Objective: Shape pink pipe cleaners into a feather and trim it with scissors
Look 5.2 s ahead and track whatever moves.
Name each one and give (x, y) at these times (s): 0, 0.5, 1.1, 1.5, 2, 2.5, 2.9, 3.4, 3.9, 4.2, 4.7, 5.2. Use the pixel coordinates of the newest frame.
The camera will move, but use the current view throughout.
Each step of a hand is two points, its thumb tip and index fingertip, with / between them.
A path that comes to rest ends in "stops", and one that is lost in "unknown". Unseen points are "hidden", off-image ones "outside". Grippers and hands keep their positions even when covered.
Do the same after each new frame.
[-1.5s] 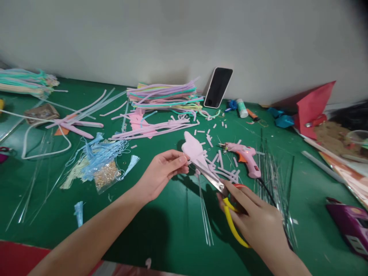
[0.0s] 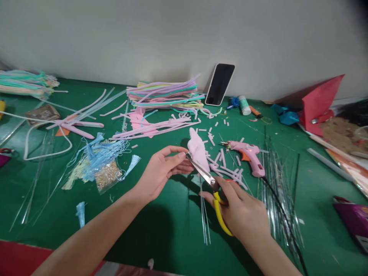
pink pipe cleaner feather: (198, 150) (195, 153) (196, 152) (196, 153) (195, 152) (196, 152) (199, 150) (194, 149) (190, 174) (194, 180) (197, 175) (200, 174)
scissors with red and yellow handles: (216, 186) (217, 192) (220, 190) (218, 186) (225, 181) (256, 189) (233, 182) (247, 187) (255, 191) (221, 191) (217, 184) (218, 180)
left hand: (186, 153)/(187, 154) (187, 161)/(182, 166) (186, 159)/(184, 166) (184, 159)/(183, 165) (183, 158)/(182, 165) (187, 157)/(184, 163) (192, 164)/(183, 146) (185, 163)/(186, 162) (177, 145)/(179, 143) (183, 150)/(186, 150) (185, 153)/(188, 151) (185, 155)/(190, 151)
right hand: (203, 192)/(216, 181) (216, 196)/(220, 183) (220, 189)/(222, 184) (215, 184)/(223, 185) (218, 184)/(234, 185) (232, 206)/(245, 171) (229, 192)/(232, 176) (240, 190)/(244, 177) (246, 190)/(255, 178) (225, 203)/(225, 188) (224, 190)/(221, 178) (223, 185)/(220, 174)

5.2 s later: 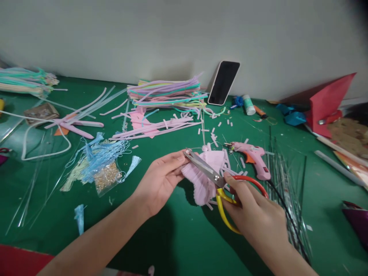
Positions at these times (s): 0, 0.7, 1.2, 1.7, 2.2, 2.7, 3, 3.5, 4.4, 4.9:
pink pipe cleaner feather: (204, 178) (205, 178) (204, 179) (204, 178) (203, 177) (203, 178) (203, 180) (204, 178) (203, 180) (212, 187)
scissors with red and yellow handles: (222, 183) (224, 172) (223, 172) (228, 173) (217, 172) (218, 172) (221, 172) (223, 172) (214, 169) (223, 153)
left hand: (187, 158)/(193, 153) (188, 157)/(192, 153) (187, 157)/(190, 152) (188, 158)/(190, 153) (188, 158)/(191, 152) (183, 161)/(190, 153) (175, 161)/(189, 152) (177, 160)/(192, 152) (187, 158)/(187, 152) (186, 166)/(187, 158)
right hand: (228, 189)/(225, 177) (225, 172)/(231, 175) (230, 170)/(230, 173) (219, 193)/(227, 165) (221, 181)/(221, 165) (224, 183)/(220, 162) (228, 186)/(222, 164) (233, 186)/(226, 164) (220, 173)/(218, 166) (227, 160)/(229, 153)

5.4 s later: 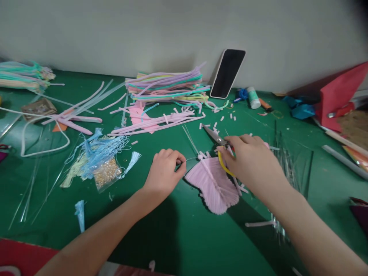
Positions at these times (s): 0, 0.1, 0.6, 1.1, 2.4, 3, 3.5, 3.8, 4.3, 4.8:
pink pipe cleaner feather: (213, 184) (215, 186) (192, 187) (186, 188) (192, 200) (193, 204) (196, 208) (201, 211) (201, 203) (190, 195)
left hand: (182, 164)/(184, 166) (182, 163)/(185, 164) (174, 152)/(177, 154) (185, 149)/(184, 152) (184, 158)/(189, 158) (183, 160)/(188, 163) (183, 161)/(186, 165) (175, 155)/(178, 160) (189, 155)/(188, 163) (191, 154)/(188, 161)
right hand: (219, 150)/(223, 144) (206, 152)/(209, 145) (190, 156)/(197, 152) (190, 158)/(189, 161) (189, 166)/(192, 173) (189, 164)/(193, 173) (190, 166)/(192, 174) (193, 173)/(197, 178) (208, 156)/(200, 169) (213, 174)/(210, 173)

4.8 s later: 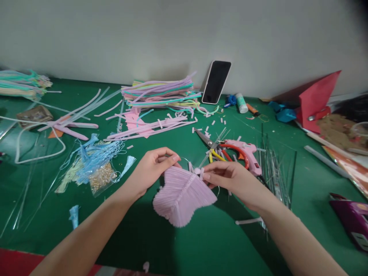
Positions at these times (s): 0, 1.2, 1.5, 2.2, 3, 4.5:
pink pipe cleaner feather: (182, 195) (176, 198) (184, 166) (174, 151) (175, 153) (188, 139)
short pink pipe cleaner offcut: hidden hidden (192, 192) (192, 192) (192, 192) (195, 174)
left hand: (181, 156)/(180, 163) (189, 175)/(185, 163) (163, 139)/(180, 152) (172, 149)/(173, 151) (159, 137)/(172, 150) (174, 147)/(173, 150)
right hand: (202, 174)/(200, 174) (193, 177)/(193, 176) (211, 157)/(210, 160) (199, 173)/(197, 167) (222, 164)/(228, 150) (193, 174)/(194, 177)

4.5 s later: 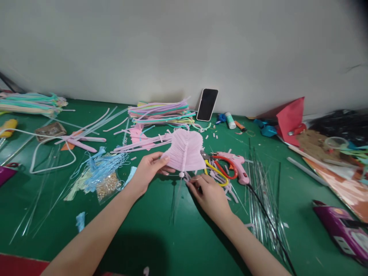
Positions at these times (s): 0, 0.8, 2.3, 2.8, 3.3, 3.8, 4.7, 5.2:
pink pipe cleaner feather: (185, 151) (187, 167) (197, 160) (199, 160) (200, 161) (202, 161) (202, 166) (200, 168)
left hand: (173, 158)/(173, 160) (176, 163)/(172, 173) (196, 182)/(190, 186) (196, 184)/(191, 187) (197, 184)/(191, 187) (195, 182)/(190, 186) (195, 180)/(190, 184) (196, 183)/(191, 187)
right hand: (190, 183)/(191, 186) (191, 177)/(192, 177) (192, 177)/(198, 164) (193, 179)/(198, 166) (194, 176)/(198, 166) (195, 174)/(197, 166) (206, 163)/(203, 161) (204, 164)/(201, 162)

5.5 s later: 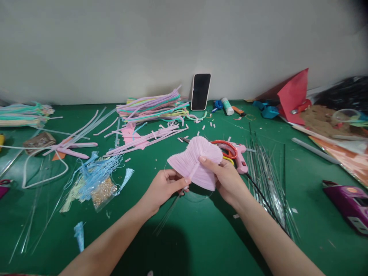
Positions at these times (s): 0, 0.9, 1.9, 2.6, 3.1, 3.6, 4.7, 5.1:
pink pipe cleaner feather: (197, 163) (188, 153) (171, 167) (172, 167) (170, 167) (181, 163) (194, 166) (181, 180)
left hand: (193, 179)/(190, 183) (184, 170)/(182, 173) (175, 162)/(174, 161) (176, 162)/(175, 160) (171, 159)/(172, 156) (162, 151)/(173, 157) (148, 146)/(181, 156) (150, 146)/(169, 150)
right hand: (201, 157)/(198, 154) (212, 151)/(201, 154) (176, 187)/(181, 192) (175, 187)/(176, 192) (183, 183)/(180, 184) (197, 168)/(196, 165) (191, 172)/(188, 162) (197, 167)/(194, 165)

